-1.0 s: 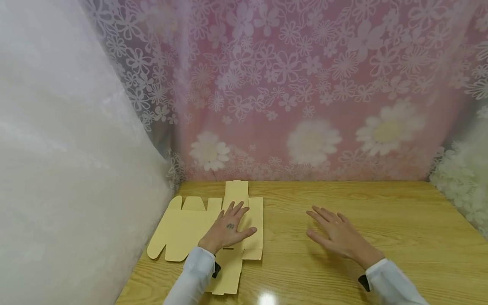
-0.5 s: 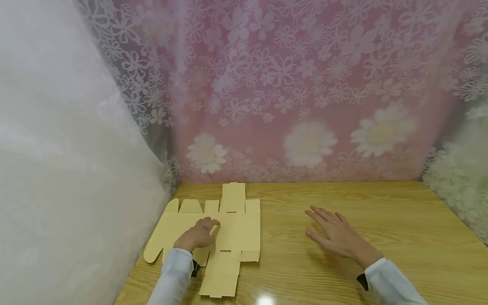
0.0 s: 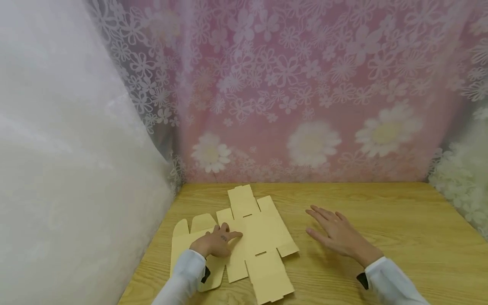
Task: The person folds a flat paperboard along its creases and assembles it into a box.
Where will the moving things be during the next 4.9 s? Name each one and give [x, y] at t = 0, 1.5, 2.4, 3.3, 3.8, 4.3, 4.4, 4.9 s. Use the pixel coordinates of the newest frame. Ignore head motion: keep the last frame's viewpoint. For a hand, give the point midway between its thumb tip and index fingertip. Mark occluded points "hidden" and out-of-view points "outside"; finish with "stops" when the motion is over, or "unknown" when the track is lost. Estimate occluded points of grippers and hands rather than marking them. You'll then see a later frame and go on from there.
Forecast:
yellow paperboard box: [236, 245] [273, 251] [280, 249] [289, 253] [287, 254] [286, 256] [286, 257] [283, 261]
left hand: [238, 243] [225, 201] [227, 217] [233, 224] [236, 223] [234, 224] [234, 224] [236, 211]
right hand: [309, 219] [333, 212] [344, 217] [309, 182] [310, 201] [310, 223] [306, 222] [297, 223]

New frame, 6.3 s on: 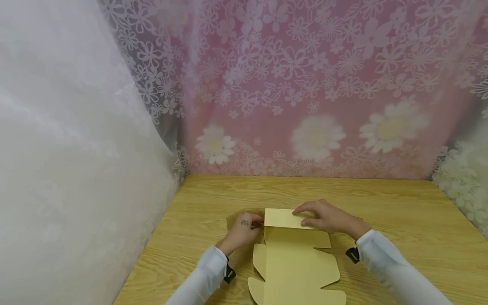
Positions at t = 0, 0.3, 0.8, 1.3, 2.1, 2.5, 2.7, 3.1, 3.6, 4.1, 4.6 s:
left hand: [267, 226] [260, 216] [252, 208] [255, 213] [259, 226] [266, 228] [268, 228] [266, 226] [267, 227] [270, 232] [265, 230]

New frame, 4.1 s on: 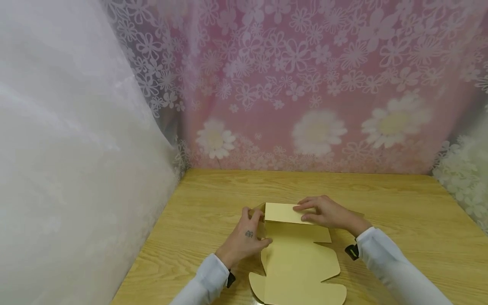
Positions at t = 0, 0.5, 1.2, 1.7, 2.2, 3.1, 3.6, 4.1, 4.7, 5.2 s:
left hand: [270, 227] [265, 226] [263, 227] [262, 225] [260, 223] [268, 223] [272, 215] [275, 214] [270, 216] [270, 214]

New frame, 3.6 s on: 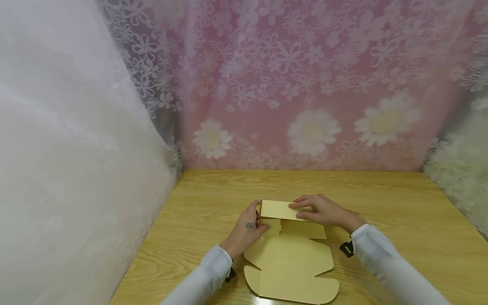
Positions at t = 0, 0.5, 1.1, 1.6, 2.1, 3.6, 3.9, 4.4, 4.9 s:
right hand: [296, 210] [295, 214] [294, 214] [293, 213] [299, 205] [328, 205] [321, 208] [320, 217] [315, 216]

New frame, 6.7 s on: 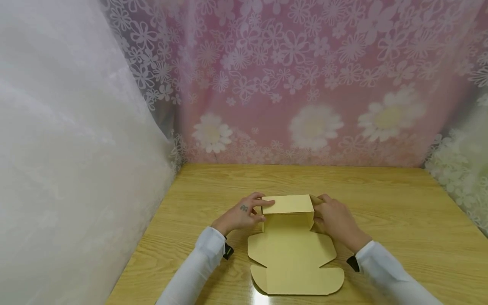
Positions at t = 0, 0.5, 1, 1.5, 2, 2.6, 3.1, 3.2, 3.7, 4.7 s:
right hand: [317, 218] [321, 205] [332, 224] [338, 230] [328, 220] [316, 215] [308, 204] stops

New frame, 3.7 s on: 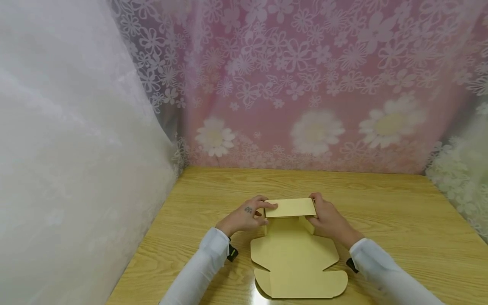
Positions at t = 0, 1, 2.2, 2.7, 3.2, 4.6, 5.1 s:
yellow paperboard box: [294, 244] [295, 243] [302, 225] [294, 248] [294, 231] [298, 219] [299, 228]
left hand: [277, 214] [277, 215] [267, 211] [275, 189] [266, 197] [279, 196] [279, 216]
right hand: [310, 206] [310, 207] [341, 191] [313, 191] [317, 196] [329, 196] [326, 219]

